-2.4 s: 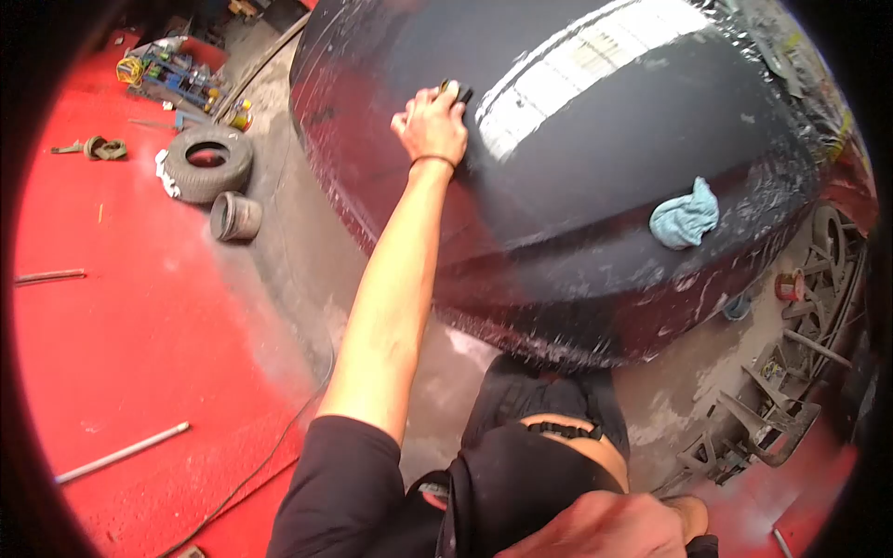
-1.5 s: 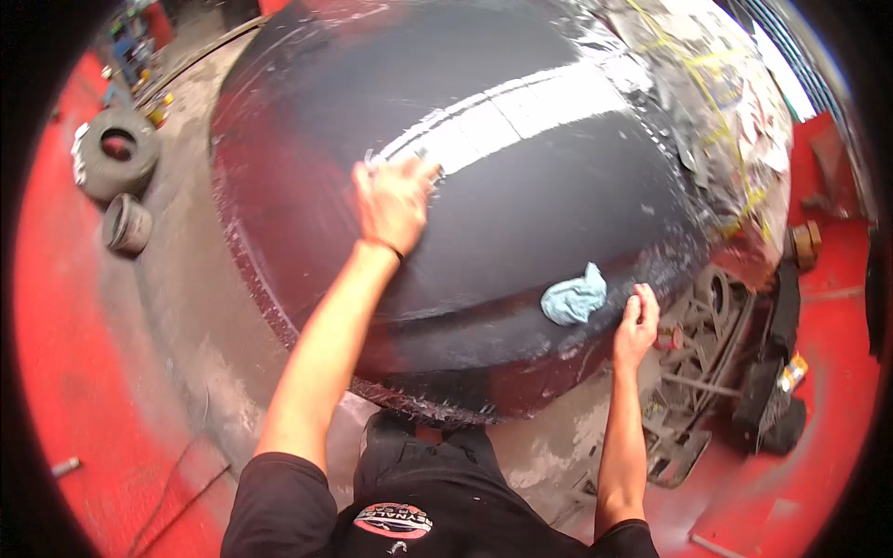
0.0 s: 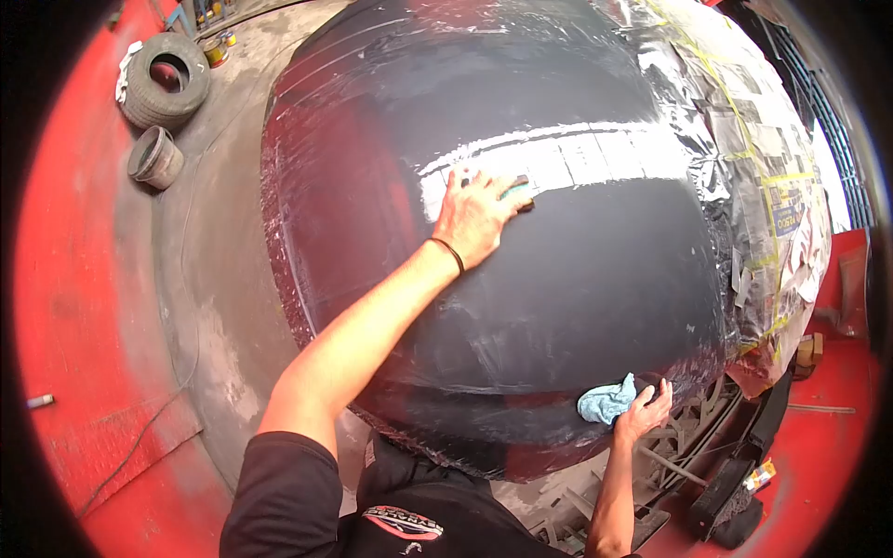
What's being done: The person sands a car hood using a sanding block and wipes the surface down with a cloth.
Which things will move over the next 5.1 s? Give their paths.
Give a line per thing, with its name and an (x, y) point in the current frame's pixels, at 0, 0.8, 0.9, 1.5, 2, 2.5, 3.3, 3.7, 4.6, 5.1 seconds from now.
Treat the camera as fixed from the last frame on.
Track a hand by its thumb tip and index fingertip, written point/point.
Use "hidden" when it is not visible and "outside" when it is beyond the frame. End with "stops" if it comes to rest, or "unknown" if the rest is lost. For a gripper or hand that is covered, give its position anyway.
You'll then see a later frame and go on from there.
sanding block with gray sandpaper: (513, 197) (508, 138) (518, 192) (514, 216) (469, 195) (486, 199) (459, 206) (476, 127) (452, 100) (462, 121)
left hand: (513, 197)/(527, 187) (507, 163)/(520, 150) (503, 210)/(524, 191) (497, 223)/(523, 209) (476, 208)/(483, 186) (483, 222)/(496, 201) (446, 222)/(467, 207) (455, 153)/(473, 148) (441, 116)/(461, 104) (445, 141)/(463, 132)
right hand: (652, 388)/(665, 381) (651, 389)/(664, 382) (651, 389)/(664, 383) (651, 389)/(667, 381) (652, 388)/(665, 382) (652, 388)/(666, 381) (584, 405)/(603, 423) (582, 402)/(604, 424) stops

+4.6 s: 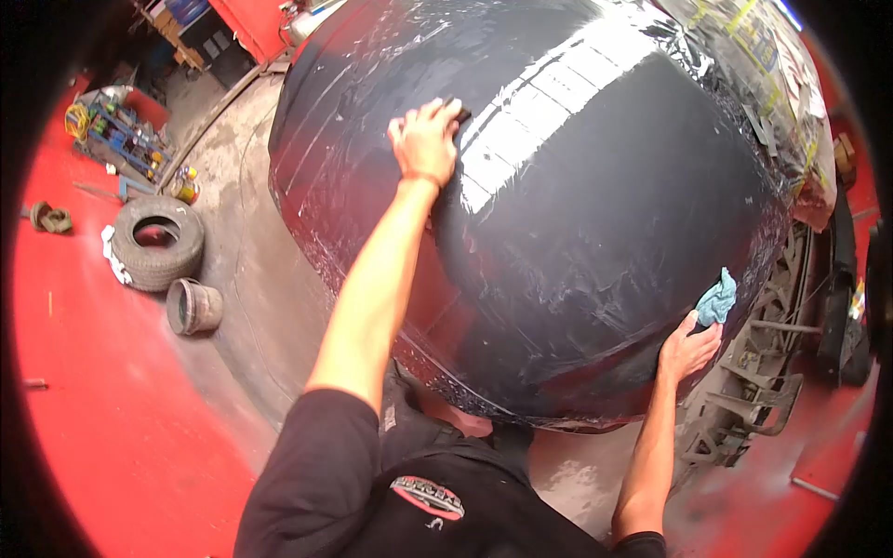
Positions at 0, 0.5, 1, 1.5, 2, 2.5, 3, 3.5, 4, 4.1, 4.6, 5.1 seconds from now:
sanding block with gray sandpaper: (456, 116) (479, 130) (497, 122) (529, 105) (469, 119) (446, 132) (395, 151) (424, 153) (461, 124) (475, 159) (391, 222) (359, 259)
left hand: (456, 134)/(467, 114) (476, 155)/(486, 139) (494, 140)/(507, 128) (529, 125)/(539, 112) (474, 142)/(479, 121) (449, 150)/(449, 130) (403, 173)/(399, 152) (427, 176)/(428, 154) (459, 142)/(466, 125) (470, 185)/(483, 166) (403, 242)/(396, 219) (372, 274)/(358, 255)

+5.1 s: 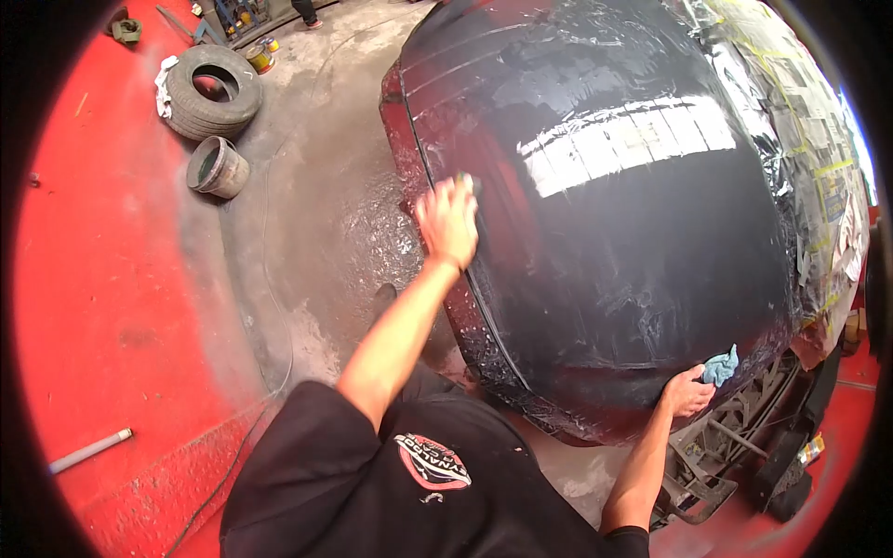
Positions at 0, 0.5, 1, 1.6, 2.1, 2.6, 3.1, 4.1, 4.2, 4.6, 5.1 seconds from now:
sanding block with gray sandpaper: (467, 186) (447, 171) (361, 207) (275, 162) (262, 119) (276, 106) (291, 94) (272, 123) (297, 115) (415, 140) (520, 170)
left hand: (472, 205)/(468, 181) (452, 190)/(449, 168) (347, 222)/(356, 214) (269, 165)/(276, 163) (256, 124)/(266, 120) (236, 83)/(244, 82) (285, 92)/(295, 92) (277, 96)/(297, 125) (304, 80)/(322, 111) (548, 39)/(565, 40) (590, 36)/(604, 26)
right hand: (701, 366)/(713, 385) (702, 370)/(715, 387) (401, 438)/(396, 444) (270, 342)/(265, 344) (253, 230)/(251, 234) (130, 45)/(136, 46) (125, 51)/(131, 50) (266, 164)/(297, 129) (291, 157)/(323, 122) (415, 150)/(427, 146) (512, 160)/(527, 178)

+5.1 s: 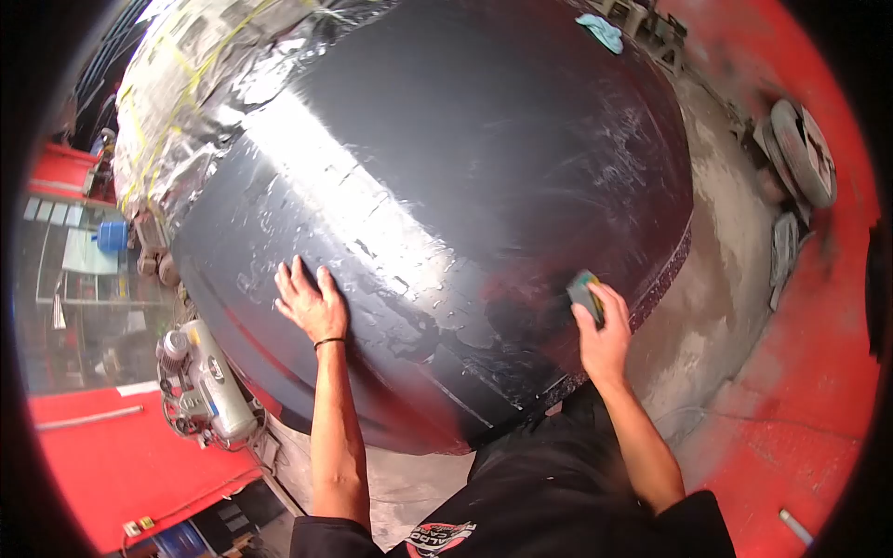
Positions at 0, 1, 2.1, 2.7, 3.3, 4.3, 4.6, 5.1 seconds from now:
sanding block with gray sandpaper: (586, 297) (620, 261) (681, 225) (605, 197) (560, 92) (454, 122) (475, 285) (481, 235)
left hand: (322, 271)/(294, 259) (394, 194)/(355, 170) (411, 187)/(358, 164) (422, 196)/(374, 166) (403, 208)/(379, 174) (383, 207)/(369, 181) (375, 206)/(362, 182) (373, 207)/(364, 181)
right hand: (578, 309)/(591, 288) (618, 273)/(631, 254) (670, 241)/(681, 228) (606, 218)/(608, 200) (573, 100)/(576, 85) (469, 140)/(454, 124) (491, 281)/(465, 271) (496, 248)/(484, 226)

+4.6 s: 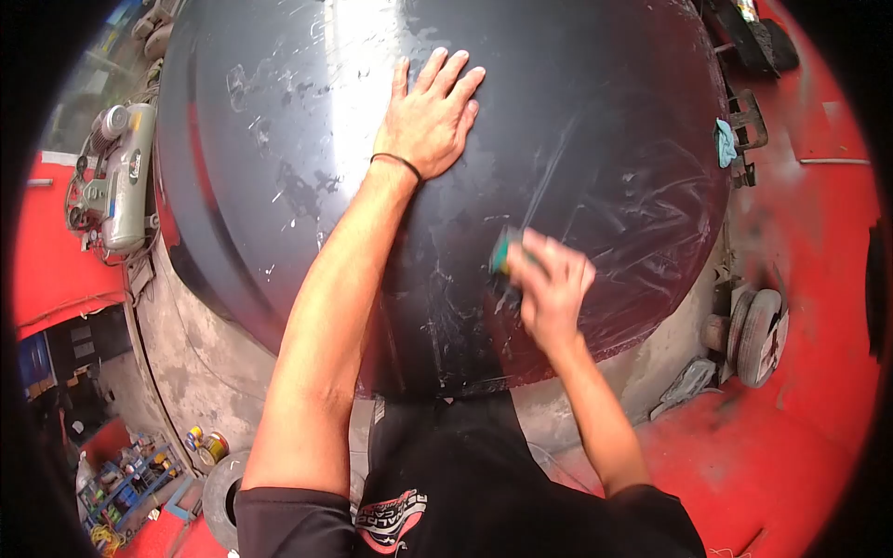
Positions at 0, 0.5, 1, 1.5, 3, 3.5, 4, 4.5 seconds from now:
sanding block with gray sandpaper: (508, 254) (547, 213) (614, 220) (548, 294) hidden hidden hidden hidden
left hand: (471, 101)/(479, 68) (468, 100)/(482, 69) (466, 101)/(481, 71) (458, 109)/(464, 83) unknown
right hand: (523, 260)/(512, 236) (549, 234)/(560, 209) (598, 239)/(615, 221) (535, 311)/(552, 294) unknown

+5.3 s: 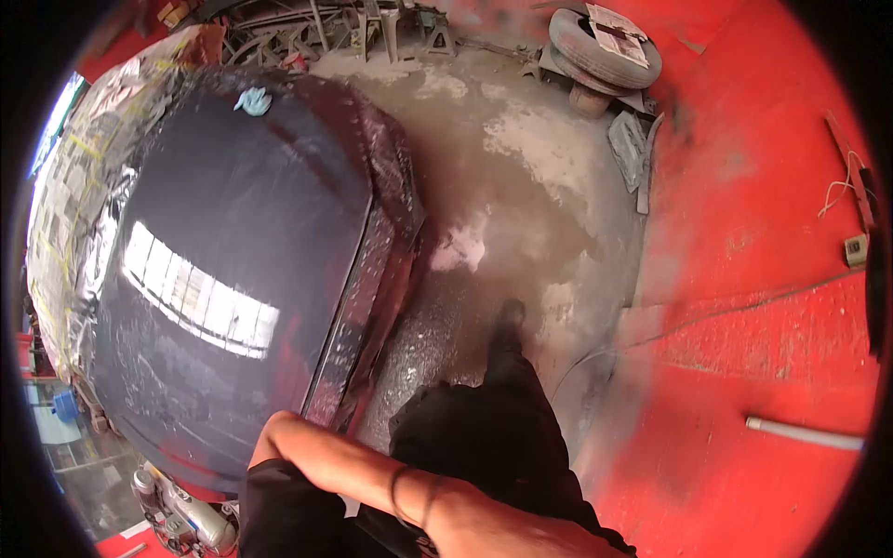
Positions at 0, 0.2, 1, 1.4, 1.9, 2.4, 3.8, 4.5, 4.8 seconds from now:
sanding block with gray sandpaper: hidden hidden (573, 63) (503, 3) (397, 42) (490, 114) hidden (436, 107) (395, 82)
light blue cloth: (253, 100) (253, 100) (253, 100) (253, 100) (253, 100) (258, 96) (319, 85) (175, 110) (157, 169)
left hand: outside (691, 361)/(689, 370) (476, 187)/(473, 190) outside (401, 35)/(389, 54) (484, 114)/(487, 124) (365, 83)/(369, 91) (432, 100)/(438, 110) (390, 81)/(393, 91)
right hand: (550, 457)/(550, 464) (580, 401)/(580, 408) (583, 58)/(567, 61) (509, 3)/(497, 8) (376, 31)/(371, 37) (271, 93)/(258, 94) (312, 83)/(313, 87) (179, 100)/(181, 106) (156, 166)/(147, 182)

